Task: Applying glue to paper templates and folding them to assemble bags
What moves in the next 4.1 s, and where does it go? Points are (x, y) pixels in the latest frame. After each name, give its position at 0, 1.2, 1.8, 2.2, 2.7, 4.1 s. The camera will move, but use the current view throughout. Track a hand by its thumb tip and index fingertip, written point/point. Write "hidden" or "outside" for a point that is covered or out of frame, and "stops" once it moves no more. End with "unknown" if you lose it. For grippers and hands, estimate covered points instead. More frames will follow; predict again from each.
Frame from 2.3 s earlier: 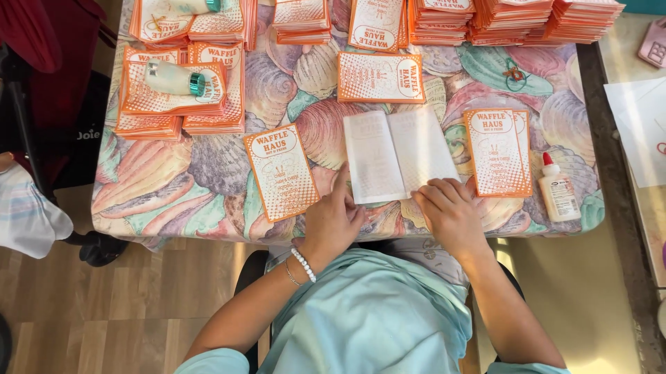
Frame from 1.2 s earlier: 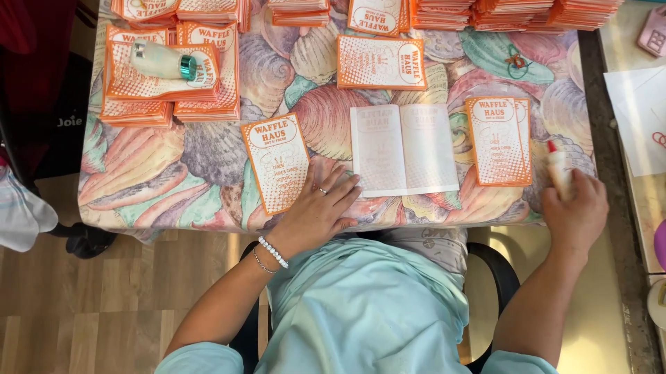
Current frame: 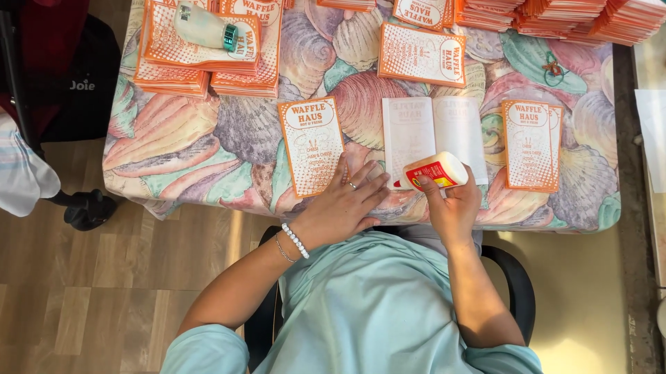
orange and white paper bag template: (433, 139) (432, 138) (433, 142) (435, 144) (437, 145) (430, 119)
white glue bottle with red cap: (435, 172) (428, 173) (472, 172) (505, 173) (539, 175) (427, 136)
left hand: (383, 222)/(388, 191) (371, 235)/(387, 193) (369, 228)/(385, 192) (368, 232)/(387, 191) (368, 232)/(387, 191) (364, 220)/(383, 189)
right hand: (423, 177)/(446, 160) (419, 174)/(438, 160) (460, 174)/(477, 165) (495, 169)/(510, 166) (530, 169)/(546, 168) (421, 143)/(435, 133)

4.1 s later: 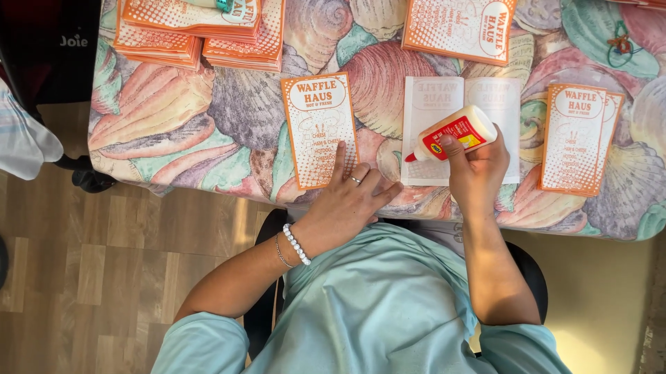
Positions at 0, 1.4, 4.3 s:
orange and white paper bag template: (461, 108) (447, 127) (518, 118)
white glue bottle with red cap: (456, 135) (502, 45) outside
left hand: (372, 217)/(397, 186) (379, 207)/(393, 183) (474, 99)/(462, 86)
right hand: (447, 135)/(465, 123) (504, 41)/(515, 32) (608, 141)/(576, 110)

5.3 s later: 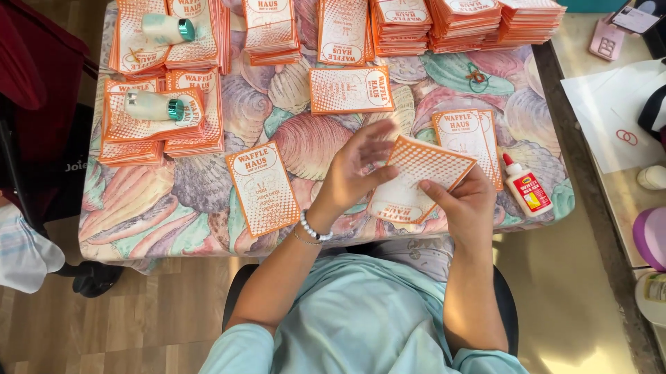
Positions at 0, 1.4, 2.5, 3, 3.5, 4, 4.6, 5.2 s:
orange and white paper bag template: (418, 179) (411, 207) (403, 205) (367, 199) (371, 202) (389, 195) (386, 196) (426, 196)
left hand: (400, 174)/(386, 124) (389, 179)/(391, 177) (384, 187)/(386, 191) (335, 170)/(334, 171) (330, 176)/(331, 181) (386, 195)/(383, 192) (381, 201)/(384, 194) (377, 179)/(376, 160)
right hand: (420, 185)/(445, 157) (454, 191)/(496, 157) (403, 205)/(428, 174) (475, 187)/(485, 158) (410, 177)/(455, 136) (400, 193)/(444, 146) (397, 193)/(424, 145) (466, 187)/(504, 157)

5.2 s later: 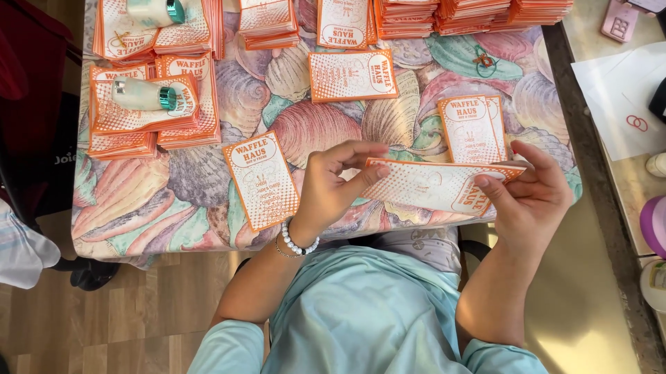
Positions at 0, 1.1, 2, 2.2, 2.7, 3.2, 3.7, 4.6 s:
orange and white paper bag template: (437, 186) (429, 199) (384, 187) (390, 191) (393, 180) (395, 181) (367, 155) (387, 236)
left hand: (387, 169)/(385, 149) (369, 173)/(372, 166) (371, 167)/(374, 165) (364, 166)/(368, 166) (340, 157)/(344, 156) (341, 152)/(342, 146) (357, 161)/(357, 156) (344, 168)/(346, 168)
right hand: (478, 176)/(519, 145) (487, 189)/(526, 156) (390, 173)/(402, 157) (401, 163)/(405, 164) (447, 173)/(479, 111) (449, 156)/(473, 123) (363, 163)/(365, 159) (405, 187)/(402, 162)

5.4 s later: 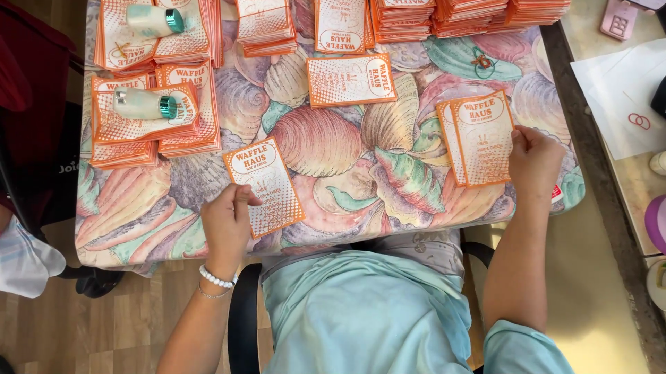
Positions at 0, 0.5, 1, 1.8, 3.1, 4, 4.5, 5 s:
orange and white paper bag template: (263, 187) (263, 187) (272, 184) (282, 186) (383, 175) (371, 191) stops
left hand: (246, 186)/(255, 202) (278, 239)/(271, 220) (293, 247)/(286, 218) (286, 232)/(293, 228) (332, 171)/(338, 176) (295, 200)/(292, 198) (352, 192)/(345, 167) (348, 170)/(346, 148)
right hand: (519, 133)/(516, 129) (521, 145)/(502, 171) (541, 164)/(527, 179) (538, 167)/(516, 176) (400, 210)/(387, 208) (366, 179)/(371, 176) (352, 154)/(350, 147) (353, 152)/(354, 151)

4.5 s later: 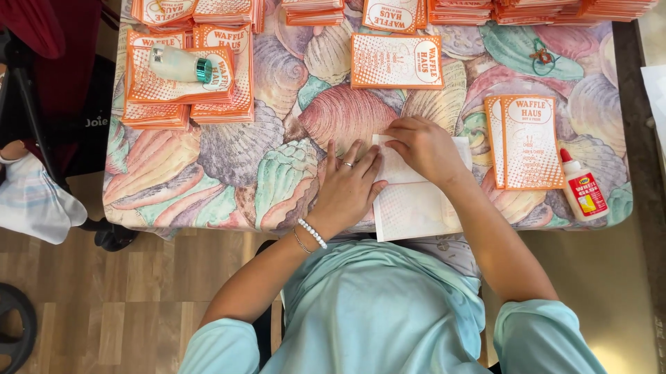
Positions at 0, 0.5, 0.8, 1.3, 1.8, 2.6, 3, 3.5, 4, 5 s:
orange and white paper bag template: (420, 187) (421, 189) (421, 188) (420, 186) (413, 189) (398, 188) (403, 192) (402, 197) (407, 202) (403, 193)
left hand: (388, 182)/(382, 155) (382, 158)/(384, 135) (385, 151)/(381, 138) (371, 148)/(376, 125) (370, 142)/(370, 113) (373, 135)/(377, 124) (385, 143)/(385, 136) (391, 148)/(389, 140) (393, 158)/(392, 151) (387, 144)/(390, 144)
right hand: (390, 143)/(389, 135) (391, 141)/(392, 139) (391, 142)/(390, 138) (384, 144)/(385, 136) (378, 142)/(380, 136) (387, 131)/(382, 127) (391, 129)/(387, 127) (388, 145)/(388, 135) (443, 102)/(432, 110) (411, 151)/(412, 152)

